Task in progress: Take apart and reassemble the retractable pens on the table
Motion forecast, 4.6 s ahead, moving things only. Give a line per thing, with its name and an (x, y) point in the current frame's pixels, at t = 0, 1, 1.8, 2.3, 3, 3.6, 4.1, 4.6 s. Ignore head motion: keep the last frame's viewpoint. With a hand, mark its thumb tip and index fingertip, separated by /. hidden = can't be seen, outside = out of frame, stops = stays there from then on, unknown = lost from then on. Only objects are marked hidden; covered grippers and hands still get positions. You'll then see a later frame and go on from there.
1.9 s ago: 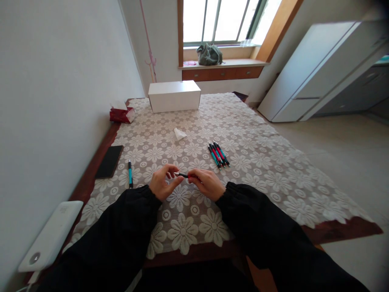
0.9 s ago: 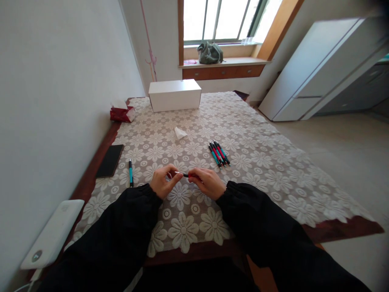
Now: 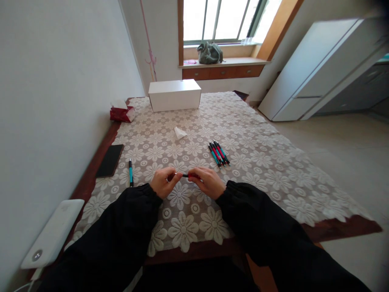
red retractable pen: (189, 175) (197, 165) (214, 159) stops
teal retractable pen (barrel): (131, 174) (131, 174) (133, 176) (134, 177) (182, 173) stops
black pen grip section: (130, 164) (130, 164) hidden hidden (172, 173) (177, 178) stops
left hand: (181, 174)/(174, 182) (175, 168)/(173, 163) (139, 166)/(132, 166) (136, 167)/(132, 162) (180, 177)/(176, 174) (178, 178)/(177, 181) stops
right hand: (189, 178)/(188, 179) (198, 170)/(197, 167) (213, 161)/(213, 161) (213, 155)/(216, 157) (192, 179)/(191, 181) (194, 176)/(194, 179) stops

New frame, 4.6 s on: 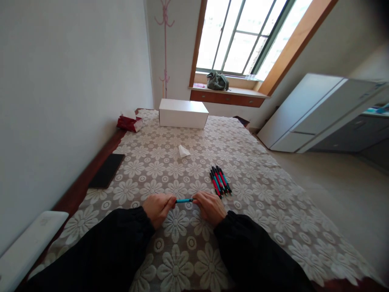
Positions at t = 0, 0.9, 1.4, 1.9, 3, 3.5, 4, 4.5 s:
teal retractable pen (barrel): (184, 201) (187, 201) (188, 203) (188, 204) (188, 204) (188, 207) (189, 204) (195, 196)
black pen grip section: (176, 202) (178, 202) (179, 203) (179, 204) (179, 203) (179, 206) (181, 203) (172, 192)
left hand: (175, 200)/(173, 208) (175, 200)/(169, 211) (176, 200)/(169, 210) (176, 201)/(168, 212) (177, 203)/(178, 204) (180, 207)/(177, 208) (177, 202)/(181, 202) (168, 195)/(175, 193)
right hand: (194, 201)/(194, 205) (194, 204)/(194, 204) (194, 205)/(191, 204) (193, 208)/(191, 206) (191, 208)/(190, 207) (191, 208)/(193, 211) (192, 207)/(191, 208) (199, 199)/(193, 197)

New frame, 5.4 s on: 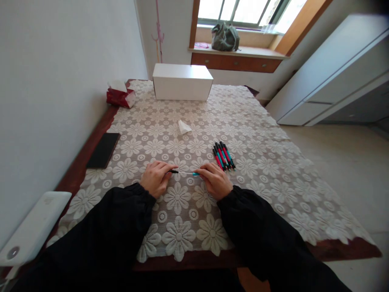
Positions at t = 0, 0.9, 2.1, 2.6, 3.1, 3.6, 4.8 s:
thin white ink refill: (185, 173) (189, 176) (191, 175) (192, 177) (191, 172) (191, 176) (191, 176)
left hand: (171, 174)/(178, 170) (172, 178)/(181, 175) (173, 176)/(177, 174) (174, 176)/(177, 174) (170, 172)/(172, 169) (170, 174)/(173, 172) (174, 179)/(174, 178)
right hand: (202, 176)/(194, 175) (204, 172)/(199, 169) (201, 175)/(199, 179) (202, 176)/(199, 179) (204, 174)/(201, 177) (203, 177)/(199, 179) (201, 177)/(198, 176)

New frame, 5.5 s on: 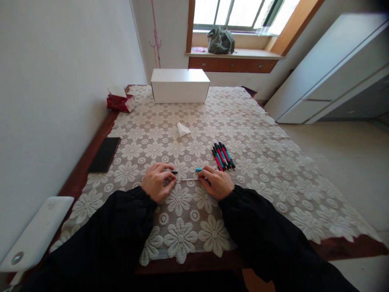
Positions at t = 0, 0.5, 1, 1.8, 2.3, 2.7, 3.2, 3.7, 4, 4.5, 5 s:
left hand: (174, 180)/(175, 181) (169, 176)/(172, 171) (170, 174)/(173, 172) (169, 174)/(170, 174) (169, 175)/(172, 175) (169, 175)/(173, 178) stops
right hand: (201, 177)/(199, 179) (207, 169)/(203, 168) (201, 173)/(197, 172) (205, 171)/(199, 172) (204, 172)/(199, 173) (206, 172)/(200, 177) (206, 173)/(197, 178) (204, 172)/(198, 171) stops

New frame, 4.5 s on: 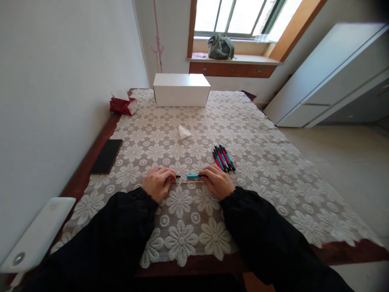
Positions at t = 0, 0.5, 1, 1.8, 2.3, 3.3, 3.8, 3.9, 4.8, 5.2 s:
black pen grip section: (177, 176) (177, 176) (177, 176) (177, 176) (177, 176) (177, 176) (177, 176) (175, 176) (179, 181) (182, 185)
left hand: (171, 178)/(174, 182) (170, 178)/(174, 182) (170, 179)/(174, 182) (176, 184)/(177, 183) (177, 182)/(177, 182) (181, 185)/(182, 185) (175, 178)/(178, 171) (175, 180)/(178, 174) (178, 182)/(182, 181) (182, 186)/(184, 184)
right hand: (202, 176)/(198, 177) (203, 175)/(199, 176) (204, 175)/(199, 173) (198, 181)/(198, 182) (200, 180)/(199, 181) (195, 187)/(192, 186) (197, 184)/(195, 187) (197, 183)/(196, 185) (196, 183)/(196, 185) (194, 188)/(191, 187)

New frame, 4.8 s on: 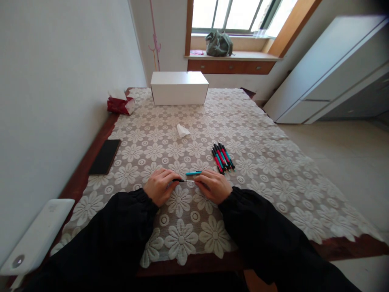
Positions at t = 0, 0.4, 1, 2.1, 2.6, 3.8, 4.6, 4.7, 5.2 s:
black pen grip section: (178, 180) (181, 184) (179, 183) (176, 178) (173, 177) (183, 174) (184, 173) (184, 175) (180, 175)
left hand: (178, 181)/(181, 180) (181, 185)/(184, 183) (181, 186)/(181, 182) (176, 181)/(180, 180) (173, 179)/(177, 178) (179, 174)/(183, 174) (181, 174)/(185, 173) stops
right hand: (196, 182)/(195, 184) (193, 187)/(191, 186) (196, 184)/(196, 187) (198, 175)/(195, 175) (199, 178)/(197, 177) (193, 174)/(188, 173) stops

